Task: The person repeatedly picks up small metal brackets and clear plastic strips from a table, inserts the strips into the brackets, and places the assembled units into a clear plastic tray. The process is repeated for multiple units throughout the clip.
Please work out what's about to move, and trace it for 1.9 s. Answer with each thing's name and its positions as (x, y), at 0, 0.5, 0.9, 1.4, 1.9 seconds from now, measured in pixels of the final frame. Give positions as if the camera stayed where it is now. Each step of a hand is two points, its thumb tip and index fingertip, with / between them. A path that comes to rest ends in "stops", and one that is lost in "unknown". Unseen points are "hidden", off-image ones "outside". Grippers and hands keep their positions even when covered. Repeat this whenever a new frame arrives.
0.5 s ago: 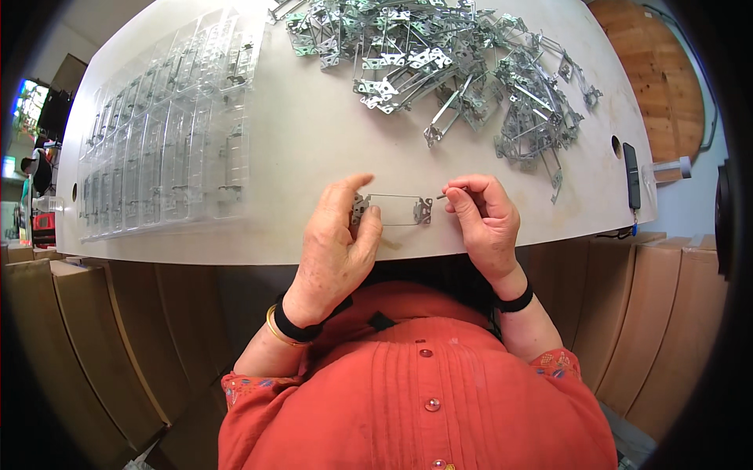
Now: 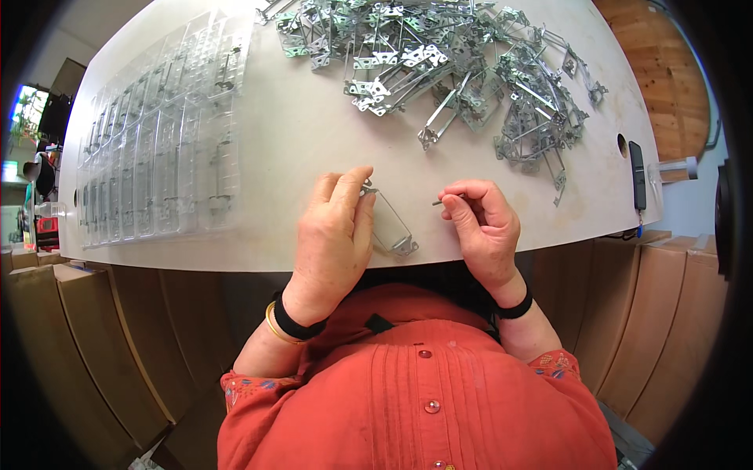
metal bracket with wire links: (388, 220) (389, 216) (394, 204) (391, 205) (393, 214)
left hand: (367, 197)/(364, 168) (372, 196)/(377, 172) (399, 221)/(391, 178) (386, 223)/(382, 185) (372, 215)/(381, 199)
right hand: (445, 199)/(449, 192) (443, 202)/(446, 195) (432, 207)/(434, 196) (432, 210)/(439, 201) (429, 211)/(437, 203)

